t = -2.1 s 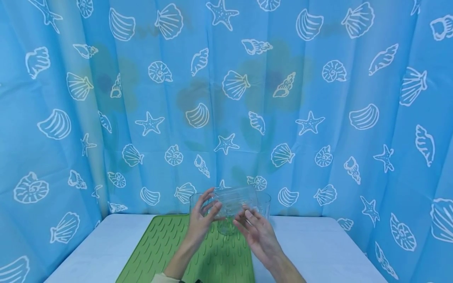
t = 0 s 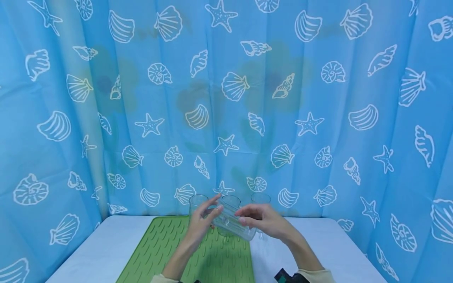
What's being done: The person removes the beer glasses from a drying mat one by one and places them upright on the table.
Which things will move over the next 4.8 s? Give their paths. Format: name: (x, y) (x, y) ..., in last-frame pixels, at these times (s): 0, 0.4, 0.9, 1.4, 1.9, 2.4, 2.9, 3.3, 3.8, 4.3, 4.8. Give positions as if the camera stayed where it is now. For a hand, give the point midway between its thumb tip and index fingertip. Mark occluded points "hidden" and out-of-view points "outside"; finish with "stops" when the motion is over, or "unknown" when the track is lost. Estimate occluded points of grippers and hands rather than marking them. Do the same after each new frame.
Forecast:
clear glass beer mug: (234, 222) (234, 224) (234, 225) (235, 224) (238, 219) (248, 206) (262, 196) (273, 194) (282, 201) (283, 207) (284, 211)
left hand: (225, 198) (227, 200) (229, 201) (230, 202) (227, 201) (227, 205) (225, 205) (214, 212) (194, 231) (184, 247) (184, 256)
right hand: (241, 213) (237, 221) (237, 227) (239, 228) (246, 221) (258, 212) (268, 202) (276, 201) (284, 205) (285, 210) (286, 214)

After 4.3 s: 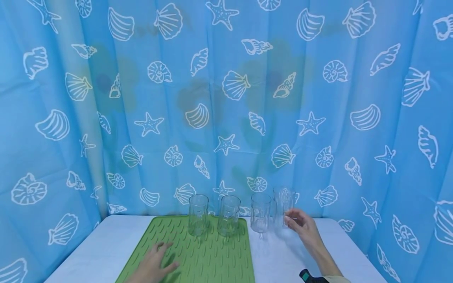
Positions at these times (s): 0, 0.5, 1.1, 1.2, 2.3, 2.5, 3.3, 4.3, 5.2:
left hand: (183, 248) (184, 257) (181, 259) stops
right hand: (286, 211) (286, 214) (286, 217) (285, 217) (287, 218) (288, 218) (289, 209) (259, 216) (239, 219)

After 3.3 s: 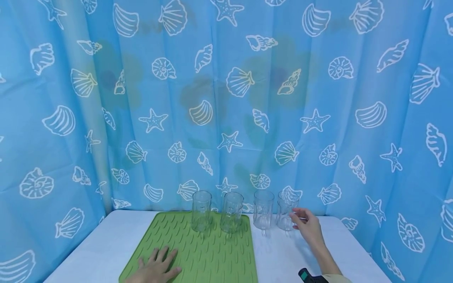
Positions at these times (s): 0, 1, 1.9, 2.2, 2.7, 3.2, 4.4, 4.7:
right hand: (292, 207) (262, 213) (242, 216) (236, 216) (230, 218) (229, 217) (235, 216) (237, 216)

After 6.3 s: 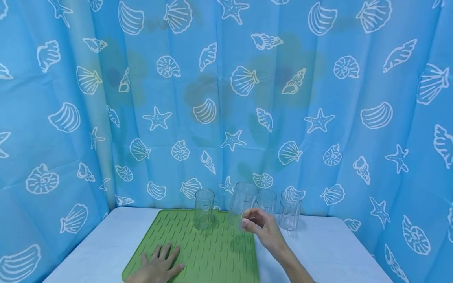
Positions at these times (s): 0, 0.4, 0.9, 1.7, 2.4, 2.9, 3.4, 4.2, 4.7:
left hand: (188, 253) (188, 252) (189, 251) (208, 222) (226, 196) (229, 194) stops
right hand: (245, 215) (248, 213) (251, 209) (257, 206) (259, 205) (257, 205) (257, 205) (255, 206) (264, 207)

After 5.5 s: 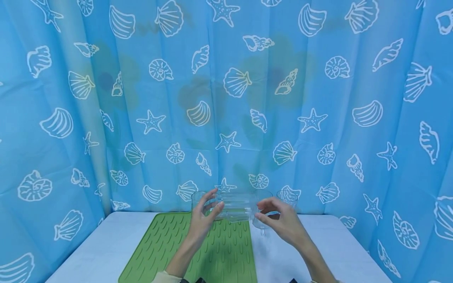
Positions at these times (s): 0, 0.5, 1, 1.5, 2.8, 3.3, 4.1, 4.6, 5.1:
clear glass beer mug: (236, 207) (237, 213) (239, 216) (240, 217) (237, 219) (236, 219) (247, 220) (254, 221) (259, 223)
left hand: (224, 194) (227, 196) (230, 198) (231, 200) (232, 201) (229, 200) (201, 215) (184, 235) (179, 254)
right hand: (258, 207) (248, 214) (240, 221) (240, 226) (239, 229) (242, 228) (253, 229) (260, 230) (263, 230)

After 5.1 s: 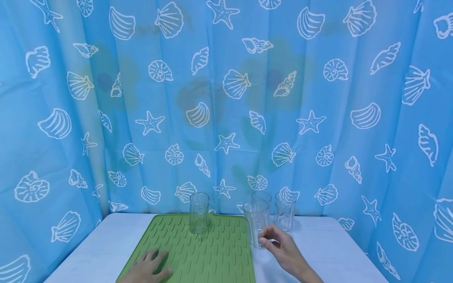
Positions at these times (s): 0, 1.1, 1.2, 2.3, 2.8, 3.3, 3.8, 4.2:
clear glass beer mug: (258, 225) (265, 229) (265, 230) stops
right hand: (262, 232) (267, 232) (267, 232) (267, 240) (267, 243) (268, 242) (268, 242) (272, 236)

